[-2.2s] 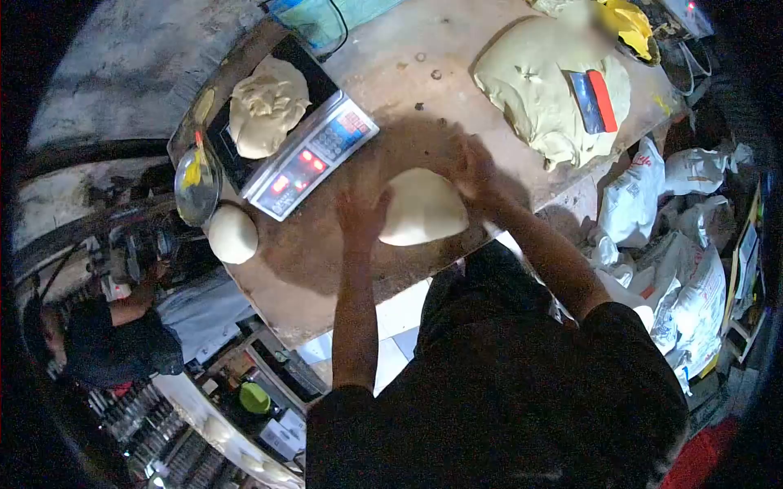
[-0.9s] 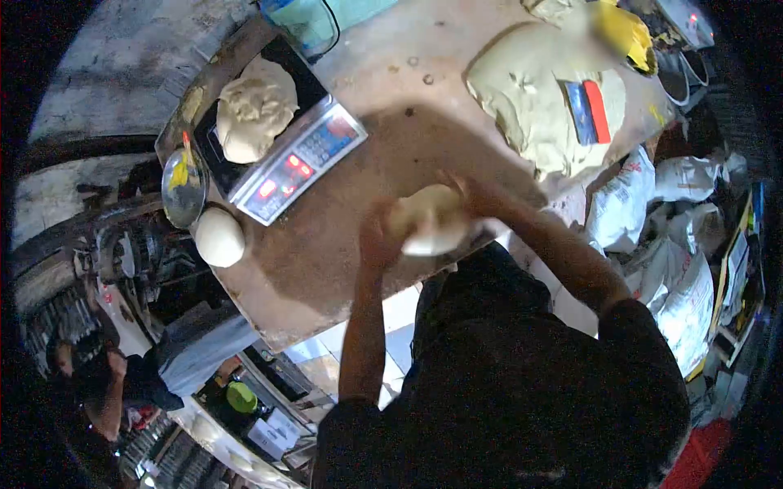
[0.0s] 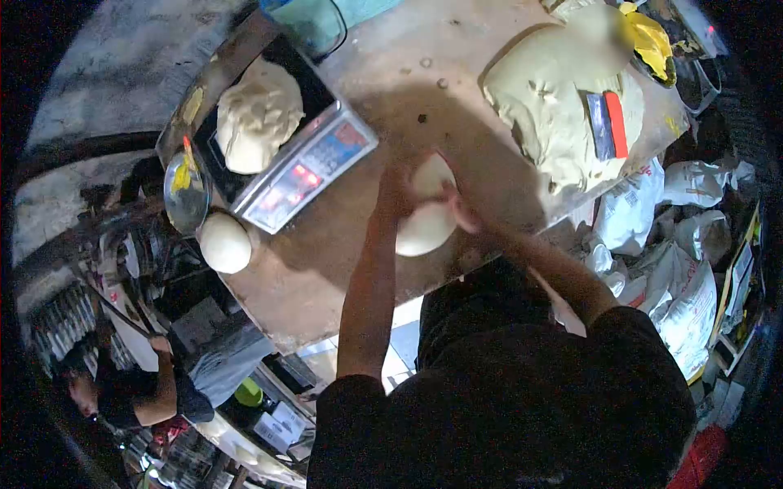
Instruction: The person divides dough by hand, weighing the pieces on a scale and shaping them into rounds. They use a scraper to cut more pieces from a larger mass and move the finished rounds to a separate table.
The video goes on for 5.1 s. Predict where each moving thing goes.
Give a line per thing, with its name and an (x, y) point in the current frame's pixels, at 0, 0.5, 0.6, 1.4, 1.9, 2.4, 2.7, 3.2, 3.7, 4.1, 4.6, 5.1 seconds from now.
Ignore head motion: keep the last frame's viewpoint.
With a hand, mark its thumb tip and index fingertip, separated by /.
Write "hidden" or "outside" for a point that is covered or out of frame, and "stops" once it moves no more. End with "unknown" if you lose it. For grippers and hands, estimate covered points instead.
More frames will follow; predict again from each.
round dough ball: (427, 208) (406, 255) (404, 252) (359, 267) (255, 308) stops
round dough ball: (258, 115) (258, 115) (258, 115) (258, 115) (258, 115) (252, 113) (327, 60) (410, 225) (433, 171) (405, 299) (428, 268) (414, 208)
left hand: (445, 202)/(428, 154) (397, 266)/(358, 240) (393, 286)/(354, 245) (339, 311)/(317, 295) (242, 329)/(223, 342) (220, 187)/(200, 167) (246, 161)/(236, 148) (249, 176)/(226, 163) (493, 155)/(462, 135) (427, 341)/(413, 311) (413, 325)/(407, 306) (437, 214)/(420, 172)
right hand: (453, 194)/(450, 176) (370, 251)/(370, 228) (374, 252)/(374, 231) (355, 254)/(356, 235) (287, 295)/(292, 286) (217, 132)/(205, 119) (322, 53)/(295, 25) (411, 230)/(396, 216) (447, 199)/(479, 170) (412, 347)/(398, 311) (460, 311)/(442, 299) (421, 229)/(431, 198)

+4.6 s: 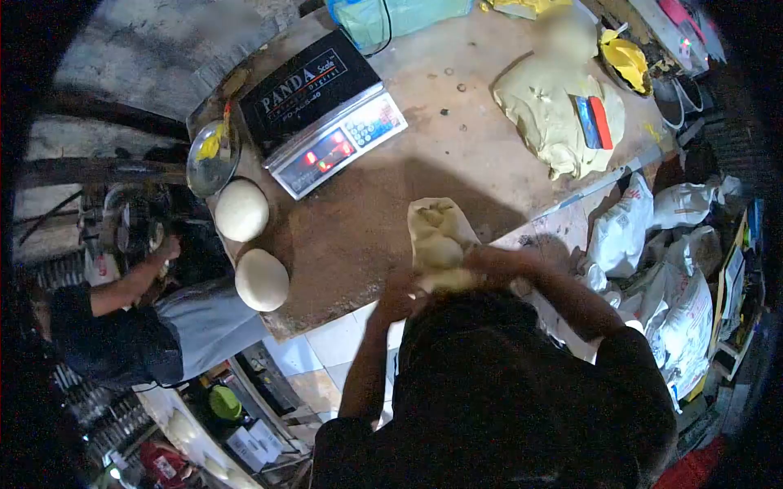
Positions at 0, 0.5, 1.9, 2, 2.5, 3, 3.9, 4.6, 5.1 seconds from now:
round dough ball: (443, 244) (436, 178) (429, 183) (426, 188) (419, 227) (433, 191) (409, 198) (413, 265) (400, 240)
left hand: (429, 292)/(423, 272) (458, 178)/(445, 141) (436, 158)/(419, 149) (421, 162)/(406, 156) (415, 282)/(406, 276) (400, 174)/(396, 166) (423, 197)/(404, 168) (410, 254)/(393, 228) (399, 252)/(376, 239)
right hand: (475, 282)/(457, 269) (445, 187)/(453, 164) (451, 197)/(449, 182) (439, 203)/(437, 189) (419, 244)/(421, 235) (433, 154)/(428, 132) (417, 166)/(414, 159) (392, 251)/(391, 236) (405, 225)/(414, 228)

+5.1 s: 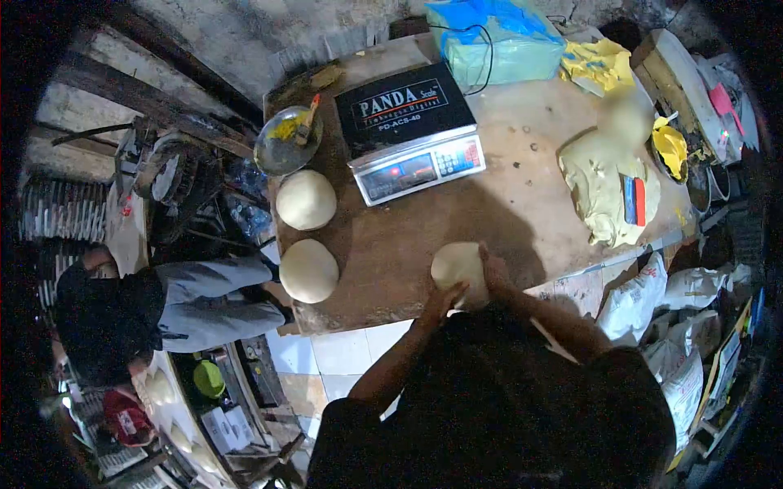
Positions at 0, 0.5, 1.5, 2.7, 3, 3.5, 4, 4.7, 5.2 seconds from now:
round dough ball: (461, 274) (384, 237) stops
cut dough piece: hidden hidden hidden (570, 236) (562, 255) (426, 98) (403, 107) stops
red-handled dough scraper: (634, 200) (634, 200) (654, 253) (626, 212) (580, 211) (581, 209) (625, 238) (585, 211) (524, 155)
large dough mass: (604, 186) (604, 186) (624, 187) (609, 180) stops
left hand: (464, 285)/(442, 268) (381, 254)/(343, 241) (638, 226)/(630, 205) (600, 244)/(596, 208) (576, 278)/(581, 255) (443, 101)/(432, 73) (503, 189)/(517, 195) (545, 240)/(542, 229) (405, 120)/(392, 117)
right hand: (473, 263)/(475, 267) (429, 232)/(434, 222) (657, 261)/(657, 251) (632, 230)/(632, 207) (587, 222)/(578, 209) (585, 217)/(589, 207) (626, 245)/(636, 230) (586, 219)/(588, 208) (527, 162)/(535, 143)

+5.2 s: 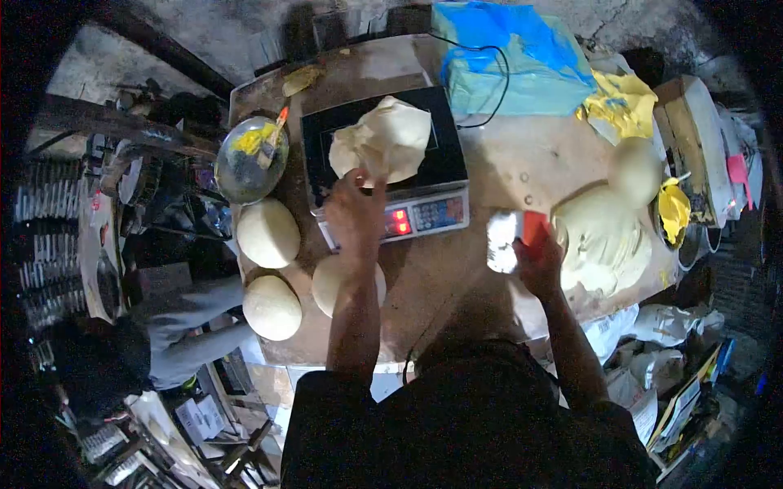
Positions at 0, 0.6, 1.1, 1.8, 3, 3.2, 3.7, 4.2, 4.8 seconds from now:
cut dough piece: (382, 142) (382, 142) (382, 142) (382, 142) (541, 173) (508, 167) (522, 170) (509, 170) (509, 170)
cut dough piece: hidden hidden hidden hidden hidden hidden hidden (570, 267) (545, 306)
red-handled dough scraper: (516, 238) (391, 241) (648, 340) (547, 295) (547, 288) (547, 288) (553, 292) (649, 279) (597, 244)
left hand: (376, 180)/(360, 174) (351, 216)/(344, 217) (582, 298)/(582, 281) (518, 292)/(515, 287) (362, 176)/(350, 158) (427, 166)/(414, 145) (563, 231)/(571, 201) (577, 267)/(580, 248) (519, 336)/(498, 300)
right hand: (518, 242)/(534, 222) (402, 234)/(406, 195) (645, 335)/(656, 332) (543, 301)/(554, 280) (567, 181)/(558, 160) (529, 190)/(524, 179) (549, 314)/(562, 289) (635, 292)/(646, 278) (591, 256)/(599, 238)

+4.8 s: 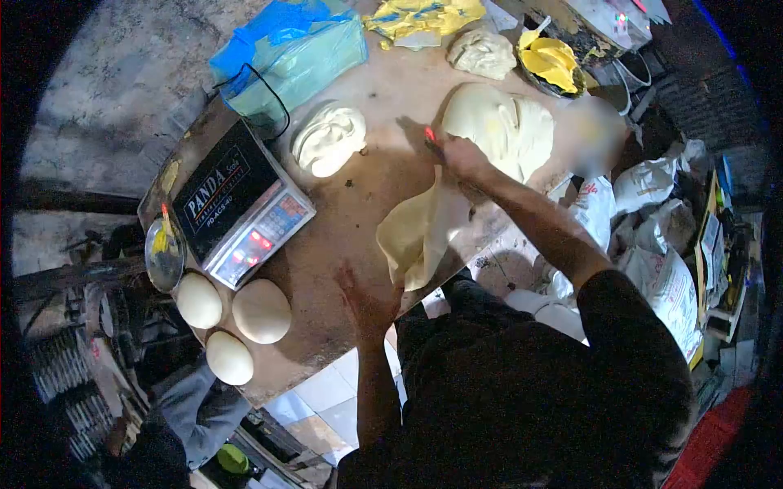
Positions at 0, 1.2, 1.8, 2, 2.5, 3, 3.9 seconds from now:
cut dough piece: (414, 235) (224, 175) (219, 183) stops
red-handled dough scraper: (432, 142) (524, 207) (556, 214) (510, 184) (452, 155) (522, 193) (485, 195)
left hand: (406, 279)/(352, 256) (221, 189)/(196, 165) (466, 186)/(461, 181) (446, 209)/(440, 210) (354, 195)/(364, 188) (285, 200)/(278, 195) (360, 225)/(354, 222)
right hand: (447, 157)/(445, 135) (521, 217)/(537, 196) (548, 229)/(561, 210) (518, 198)/(523, 183) (458, 167)/(457, 145) (517, 206)/(532, 183) (486, 198)/(491, 177)

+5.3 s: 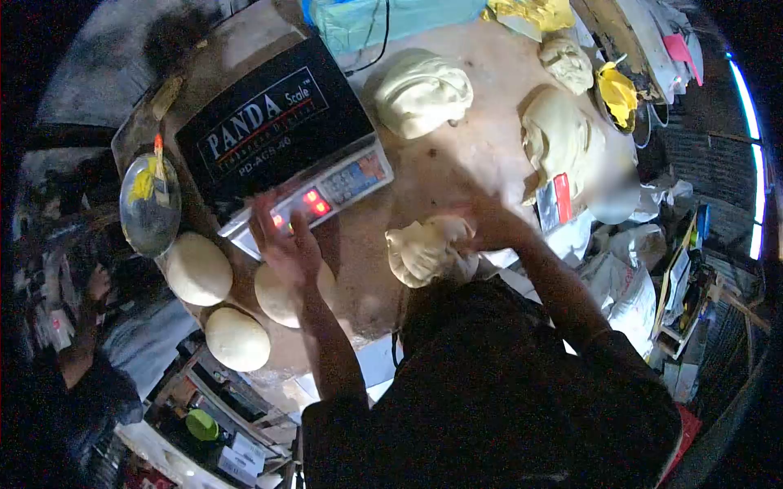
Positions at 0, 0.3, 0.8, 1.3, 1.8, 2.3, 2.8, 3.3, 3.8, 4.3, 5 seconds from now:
cut dough piece: hidden hidden hidden hidden hidden (509, 187) (532, 224) (279, 112) (268, 123) stops
red-handled dough scraper: (554, 202) (554, 202) (554, 202) (576, 223) (586, 173) (581, 177) (536, 143) (607, 174) (611, 191) (568, 184) (519, 141)
large dough mass: (559, 141) (559, 141) (559, 141) (561, 139) (557, 148) (554, 126) (554, 126) (554, 126) (554, 126) (568, 143) (583, 141)
left hand: (297, 209)/(275, 194) (419, 279)/(404, 270) (438, 236)/(416, 219) (603, 181)/(609, 153) (547, 231)/(550, 219) (551, 195)/(548, 166) (564, 237)/(566, 213) (302, 125)/(291, 79) (537, 129)/(521, 120) (500, 189)/(487, 190) (412, 127)/(408, 111)
right hand: (456, 244)/(443, 211) (440, 229)/(440, 218) (590, 171)/(599, 157) (589, 240)/(593, 233) (597, 193)/(604, 167) (598, 191)/(598, 174) (561, 156)/(554, 135) (609, 192)/(617, 182) (614, 202)/(625, 195) (580, 204)/(581, 192) (527, 152)/(534, 136)

